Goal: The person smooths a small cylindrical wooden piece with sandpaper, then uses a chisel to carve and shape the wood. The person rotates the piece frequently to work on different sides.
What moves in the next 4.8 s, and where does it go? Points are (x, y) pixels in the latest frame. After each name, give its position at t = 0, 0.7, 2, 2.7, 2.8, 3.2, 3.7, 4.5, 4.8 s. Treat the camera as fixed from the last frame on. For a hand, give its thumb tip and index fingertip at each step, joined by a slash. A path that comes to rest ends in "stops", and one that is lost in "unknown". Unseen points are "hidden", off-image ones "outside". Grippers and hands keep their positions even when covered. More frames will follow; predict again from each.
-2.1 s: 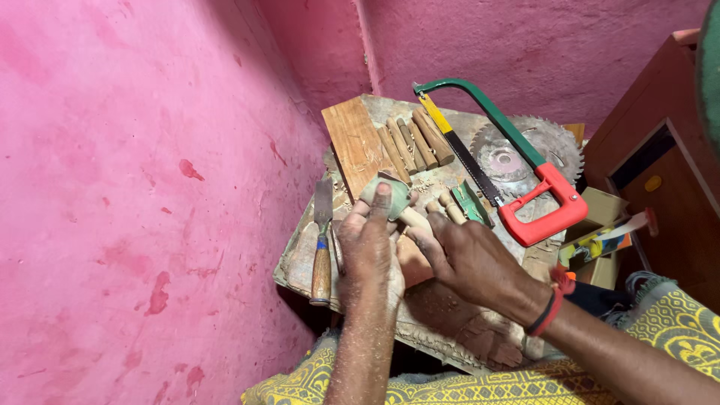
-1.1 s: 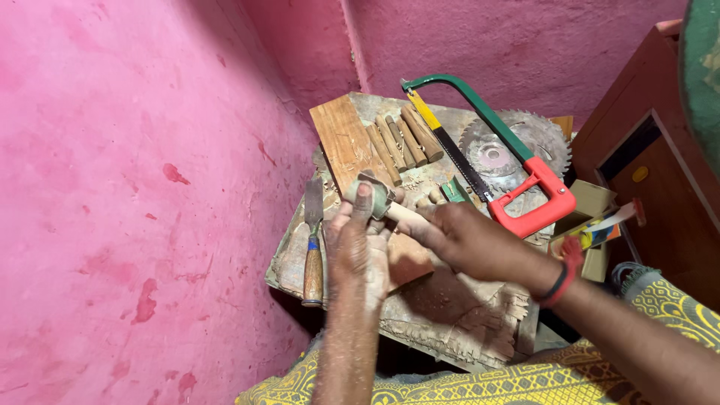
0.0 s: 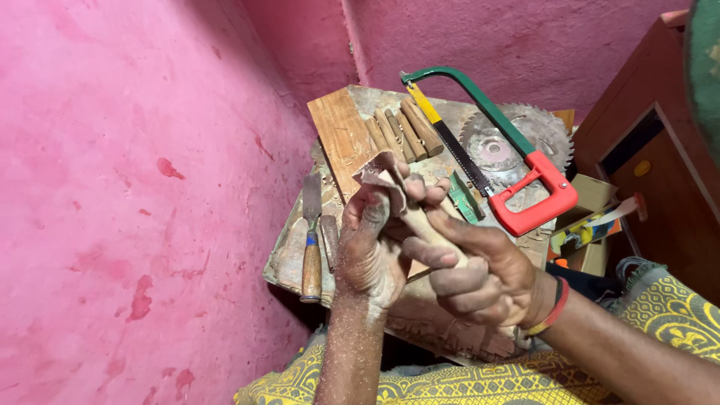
pale wooden peg with knob end: (425, 228) (401, 221) (388, 248) (414, 281) (409, 268) (401, 260) (395, 249) (403, 259) (399, 254)
small green-backed brown sandpaper: (382, 182) (371, 183) (337, 224) (352, 257) (344, 241) (335, 248) (333, 240) (342, 251) (324, 235)
left hand: (372, 197)/(395, 174) (354, 180)/(393, 190) (278, 198)/(330, 210) (283, 194)/(353, 215) (278, 197)/(349, 218) (254, 198)/(325, 229) (266, 198)/(326, 232) (282, 191)/(325, 233) (266, 192)/(320, 225)
right hand: (432, 210)/(442, 247) (413, 222)/(434, 259) (405, 268)/(412, 251) (415, 313)/(421, 309) (419, 303)/(421, 297) (423, 297)/(411, 291) (427, 272)/(418, 262) (425, 289)/(418, 283) (423, 291)/(419, 285)

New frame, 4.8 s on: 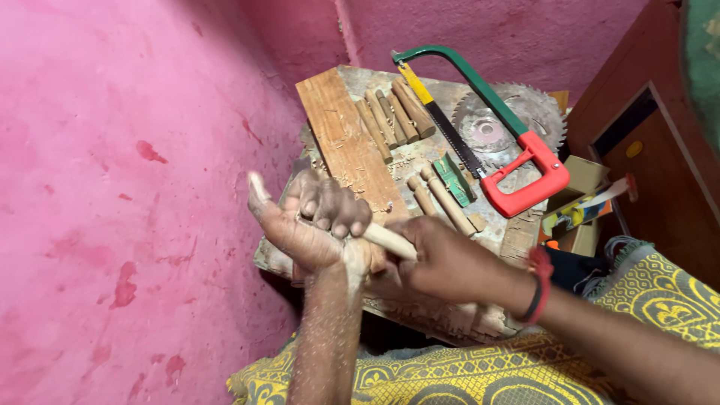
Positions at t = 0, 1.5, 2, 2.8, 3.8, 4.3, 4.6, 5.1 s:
pale wooden peg with knob end: (386, 239) (404, 196) (406, 192) (406, 214) (406, 214) (411, 214) (397, 200) (403, 199)
small green-backed brown sandpaper: (308, 220) (343, 195) (355, 181) (359, 171) (355, 168) (351, 167) (357, 172) (359, 169)
left hand: (246, 176)/(304, 210) (317, 182)/(339, 150) (325, 176)/(351, 149) (344, 174)/(364, 162) (334, 174)/(362, 162) (331, 174)/(361, 164) (341, 166)/(354, 159) (345, 163)/(356, 156)
right hand: (412, 277)/(407, 270) (420, 189)/(399, 213) (419, 180)/(402, 204) (410, 190)/(389, 219) (404, 197)/(390, 228) (404, 197)/(391, 230) (398, 199)/(405, 213) (401, 203)/(402, 219)

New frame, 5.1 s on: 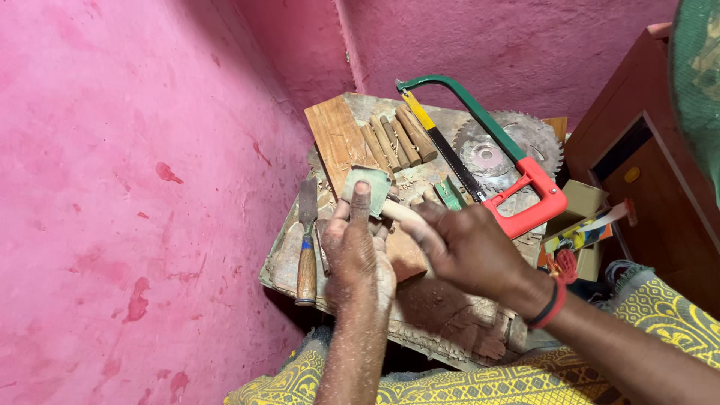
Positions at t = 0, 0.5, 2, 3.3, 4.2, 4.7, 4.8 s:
pale wooden peg with knob end: (409, 218) (419, 216) (419, 234) (420, 237) (408, 215) (406, 221) (411, 215)
left hand: (355, 184)/(365, 178) (372, 189)/(383, 184) (346, 190)/(371, 176) (343, 196)/(366, 181) (367, 183)/(382, 184) (352, 189)/(380, 184) (353, 182)/(370, 177)
right hand: (408, 223)/(409, 238) (413, 215)/(414, 234) (423, 216)/(407, 245) (422, 219)/(401, 244) (407, 222)/(403, 217) (410, 215)/(394, 229) (406, 215)/(399, 218)

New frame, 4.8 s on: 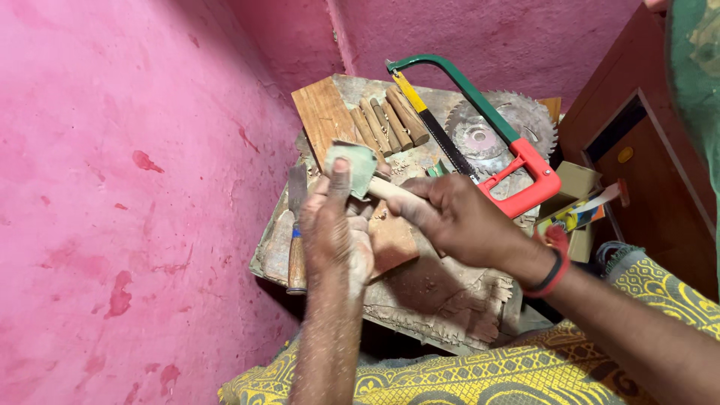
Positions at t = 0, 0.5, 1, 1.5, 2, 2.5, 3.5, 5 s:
pale wooden peg with knob end: (399, 198) (403, 227) (399, 202) (403, 187) (430, 156) (429, 154) (449, 138) (426, 178)
small green-backed brown sandpaper: (353, 169) (340, 181) (321, 182) (312, 179) (366, 186) (382, 195) (435, 168) (379, 179)
left hand: (338, 164)/(357, 160) (326, 181)/(350, 167) (304, 176)/(313, 170) (268, 171)/(321, 148) (323, 160)/(355, 158) (317, 173)/(372, 169) (321, 175)/(371, 170) (363, 180)/(372, 181)
right hand: (394, 199)/(388, 202) (399, 216)/(380, 236) (394, 218)/(385, 198) (423, 180)/(398, 202) (413, 181)/(411, 186) (435, 191)/(426, 191) (443, 173)/(453, 170) (413, 199)/(426, 205)

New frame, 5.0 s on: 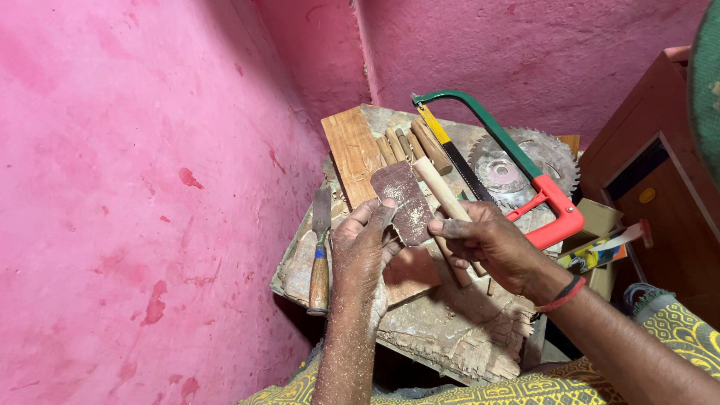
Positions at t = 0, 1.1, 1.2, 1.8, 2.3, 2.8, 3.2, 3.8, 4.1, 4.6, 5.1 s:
pale wooden peg with knob end: (450, 204) (425, 210) (428, 213) (432, 250) (402, 179) (440, 206) (430, 228) (409, 218) (413, 219) (401, 221) (385, 238)
small green-backed brown sandpaper: (404, 202) (399, 222) (400, 231) (428, 201) (492, 187) (458, 171) (457, 206) (434, 221) (436, 224) (457, 199) (445, 203)
left hand: (389, 203)/(397, 203) (378, 194)/(388, 188) (386, 190)/(397, 188) (407, 198)/(420, 214) (363, 194)/(370, 195) (410, 214)/(429, 208) (421, 204)/(436, 219) (404, 196)/(415, 205) (407, 196)/(416, 208) (389, 198)/(412, 199) (375, 205)/(399, 185)
right hand: (436, 224)/(448, 231) (434, 216)/(429, 232) (433, 224)/(417, 223) (442, 209)/(443, 219) (505, 170)/(493, 161) (488, 160)/(457, 172) (469, 176)/(439, 186) (416, 245)/(420, 182) (410, 255)/(414, 190) (450, 192)/(440, 170) (449, 198)/(434, 188)

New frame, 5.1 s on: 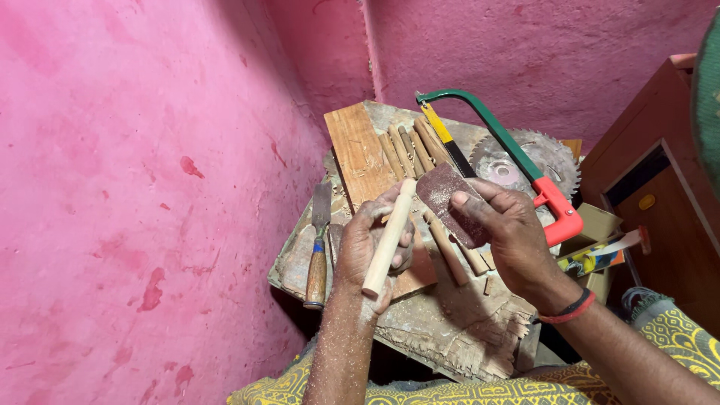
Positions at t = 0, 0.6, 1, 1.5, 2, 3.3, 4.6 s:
small green-backed brown sandpaper: (452, 204) (403, 213) (385, 235) (378, 259) (384, 241) (385, 251) (388, 247)
left hand: (382, 203)/(406, 184) (386, 198)/(397, 181) (379, 195)/(394, 186) (376, 198)/(393, 186) (376, 199)/(395, 188) (372, 201)/(391, 198) (380, 198)/(402, 189)
right hand: (457, 199)/(442, 188) (422, 246)/(407, 221) (412, 284)/(383, 248) (403, 291)/(377, 258) (401, 281)/(377, 246) (399, 283)/(374, 247) (406, 271)/(377, 243)

